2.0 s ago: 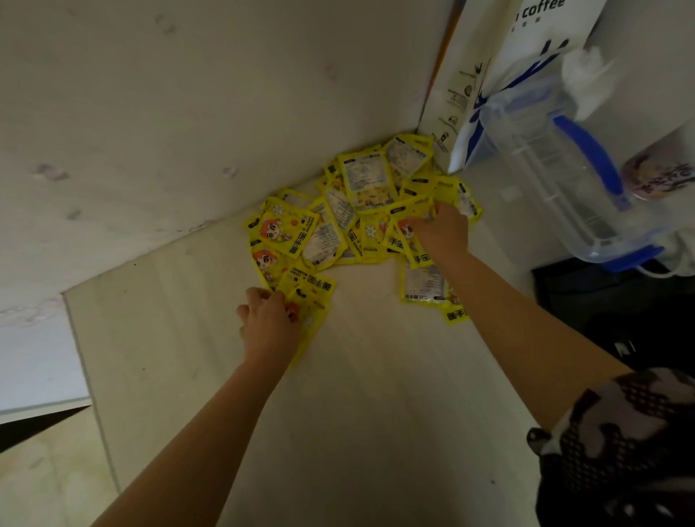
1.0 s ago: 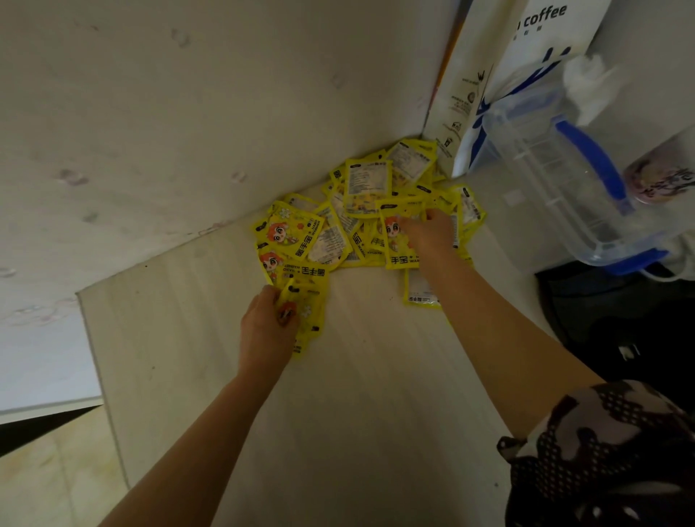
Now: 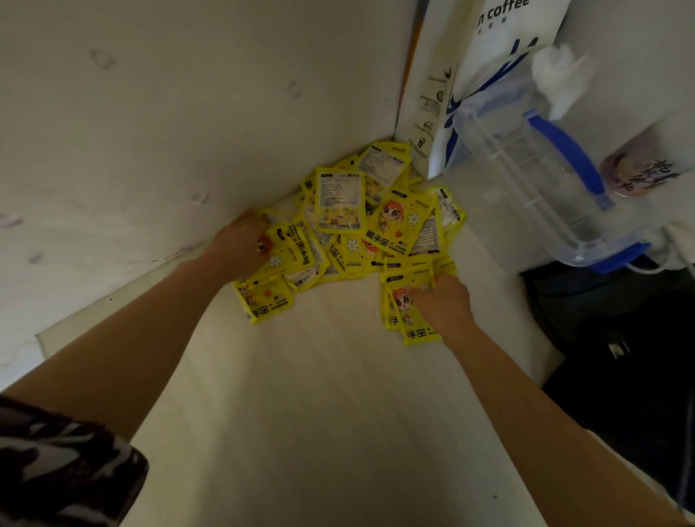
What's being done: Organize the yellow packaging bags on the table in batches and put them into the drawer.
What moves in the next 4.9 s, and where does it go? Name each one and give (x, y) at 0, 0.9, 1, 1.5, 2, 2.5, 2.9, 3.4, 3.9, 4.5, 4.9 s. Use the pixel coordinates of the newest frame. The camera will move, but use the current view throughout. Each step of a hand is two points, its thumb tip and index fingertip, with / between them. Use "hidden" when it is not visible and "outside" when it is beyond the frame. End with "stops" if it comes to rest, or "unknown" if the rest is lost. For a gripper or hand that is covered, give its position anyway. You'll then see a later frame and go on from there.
bunch of yellow packets: (285, 250) (285, 343) (294, 378) (305, 474) outside outside outside outside outside outside outside
bunch of yellow packets: (412, 304) (430, 376) (432, 394) (434, 488) outside outside outside outside outside outside outside
left hand: (266, 247)/(265, 227) (284, 353)/(273, 340) (299, 385)/(283, 377) (304, 486)/(295, 469) outside outside outside outside outside outside outside
right hand: (406, 285)/(420, 292) (429, 367)/(436, 368) (433, 389)/(439, 387) (444, 495)/(448, 490) outside outside outside outside outside outside outside

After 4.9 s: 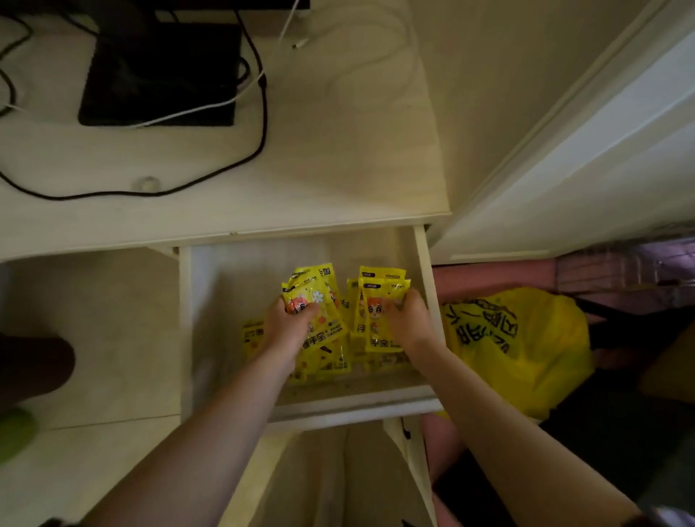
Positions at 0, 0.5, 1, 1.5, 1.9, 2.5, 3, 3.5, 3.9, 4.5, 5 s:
bunch of yellow packets: (316, 305) (316, 285) (315, 281) (315, 281) (315, 281) (315, 281) hidden hidden hidden hidden hidden
bunch of yellow packets: (381, 309) (375, 291) (370, 289) (370, 289) (370, 289) (370, 289) hidden hidden hidden hidden hidden
left hand: (317, 301)/(307, 303) (310, 289)/(300, 287) (275, 339)/(276, 327) (186, 458)/(189, 435) outside outside outside outside outside outside outside
right hand: (385, 296)/(388, 295) (384, 289)/(383, 290) (385, 338)/(391, 331) (283, 397)/(284, 365) (119, 513)/(122, 474) outside outside outside outside outside outside

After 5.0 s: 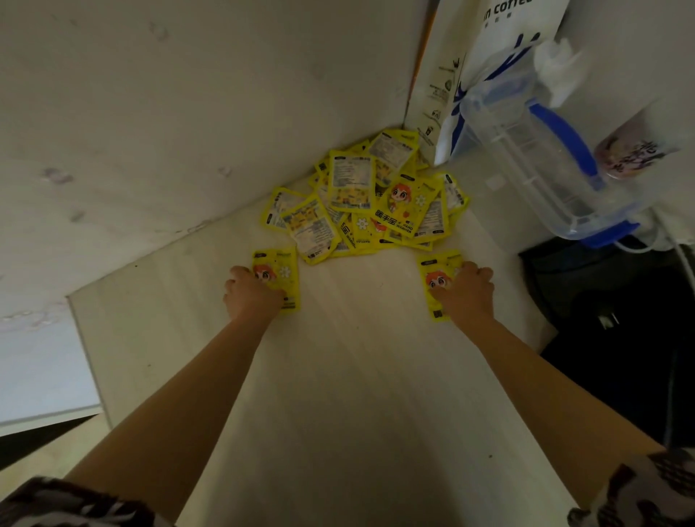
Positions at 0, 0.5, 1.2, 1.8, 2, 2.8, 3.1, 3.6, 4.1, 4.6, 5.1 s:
bunch of yellow packets: (276, 279) (282, 262) (314, 227) (303, 223) (294, 219) (350, 181) (350, 182) (346, 251) (336, 373) (294, 504) outside
bunch of yellow packets: (443, 284) (434, 263) (411, 208) (424, 209) (440, 224) (434, 217) (433, 221) (447, 267) (444, 401) outside outside
left hand: (283, 294)/(249, 276) (280, 263)/(275, 262) (314, 216)/(312, 223) (305, 222)/(298, 215) (293, 217)/(280, 210) (347, 179)/(342, 172) (347, 180)/(343, 175) (339, 246)/(332, 240) (326, 367)/(323, 361) (284, 489)/(285, 479) outside
right hand: (429, 287)/(463, 273) (429, 251)/(442, 250) (418, 202)/(418, 204) (427, 197)/(427, 198) (448, 209)/(451, 210) (438, 205)/(440, 210) (438, 207)/(441, 209) (463, 253)/(468, 253) (467, 394)/(467, 391) outside outside

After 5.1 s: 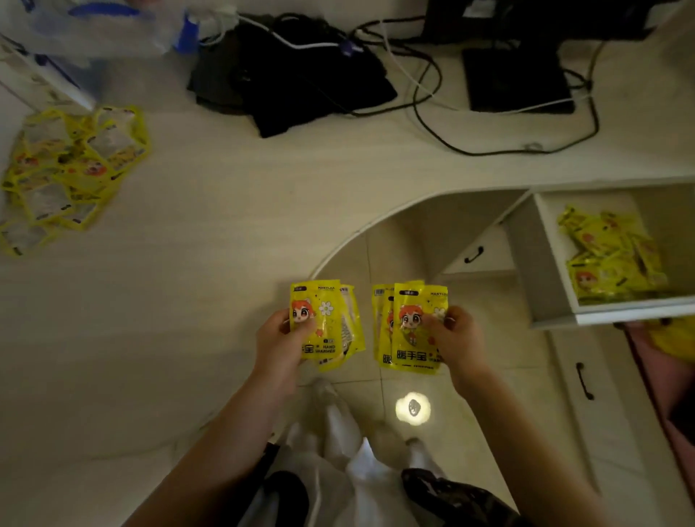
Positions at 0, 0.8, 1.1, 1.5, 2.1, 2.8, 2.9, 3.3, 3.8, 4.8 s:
bunch of yellow packets: (324, 322) (592, 408) (626, 356) (646, 288) (658, 258) (566, 238) (560, 236) (550, 237) stops
bunch of yellow packets: (412, 326) (690, 480) outside outside outside (613, 230) (604, 229) (598, 229) stops
left hand: (316, 320)/(312, 312) (592, 407)/(592, 397) (630, 353)/(627, 344) (653, 283)/(641, 273) (662, 255)/(655, 248) (572, 235)/(565, 233) (565, 232)/(559, 231) (553, 245)/(547, 246) (610, 247)/(588, 241) (595, 415)/(572, 404)
right hand: (424, 315)/(424, 314) outside outside outside outside (623, 222)/(624, 225) (611, 218)/(614, 220) (618, 222)/(615, 226) (689, 232)/(676, 230) (619, 331)/(592, 323)

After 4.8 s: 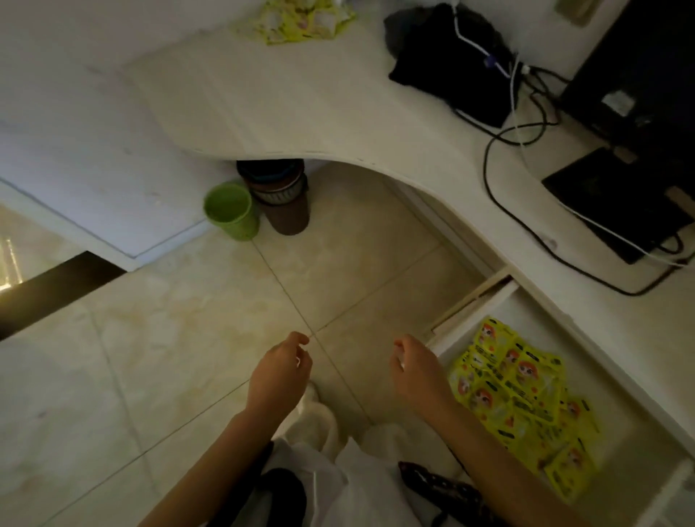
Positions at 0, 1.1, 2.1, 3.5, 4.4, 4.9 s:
bunch of yellow packets: hidden hidden outside (268, 14) (263, 42) (260, 45)
bunch of yellow packets: hidden hidden outside outside (294, 19) (293, 24)
small pile of yellow packets: hidden hidden outside (292, 42) (291, 75) (309, 68)
left hand: (305, 345)/(308, 334) (252, 143)/(253, 141) (260, 26)/(263, 28) (287, 39)/(279, 24) (247, 58)/(243, 48) (250, 63)/(250, 50)
right hand: (393, 350)/(393, 338) (313, 131)/(315, 127) (311, 18)/(315, 19) (297, 28)/(304, 12) (314, 47)/(302, 28) (309, 41)/(302, 34)

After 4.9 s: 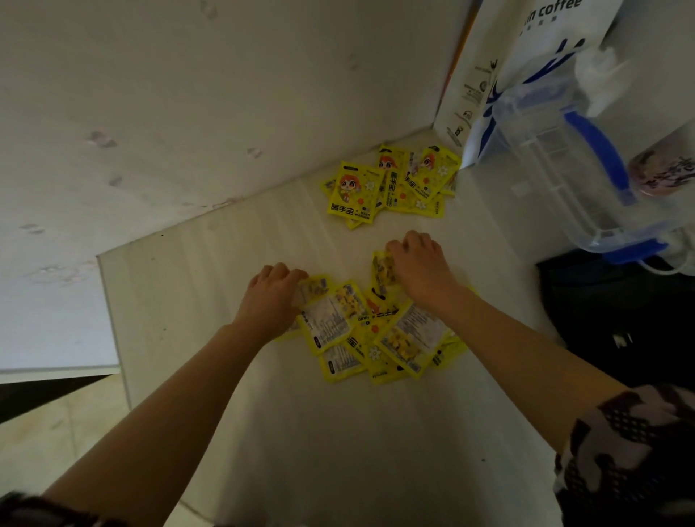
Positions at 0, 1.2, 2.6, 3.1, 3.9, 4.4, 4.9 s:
bunch of yellow packets: (324, 314) (330, 315) (386, 342) (382, 371) (351, 522) outside outside
bunch of yellow packets: (391, 274) (427, 351) (459, 328) (485, 370) outside outside outside
left hand: (301, 302)/(305, 269) (315, 314)/(311, 290) (374, 337)/(372, 326) (368, 361)/(367, 351) (354, 486)/(357, 473) outside outside
right hand: (408, 269)/(396, 246) (424, 336)/(429, 333) (452, 315)/(463, 304) (475, 353)/(477, 343) outside outside outside

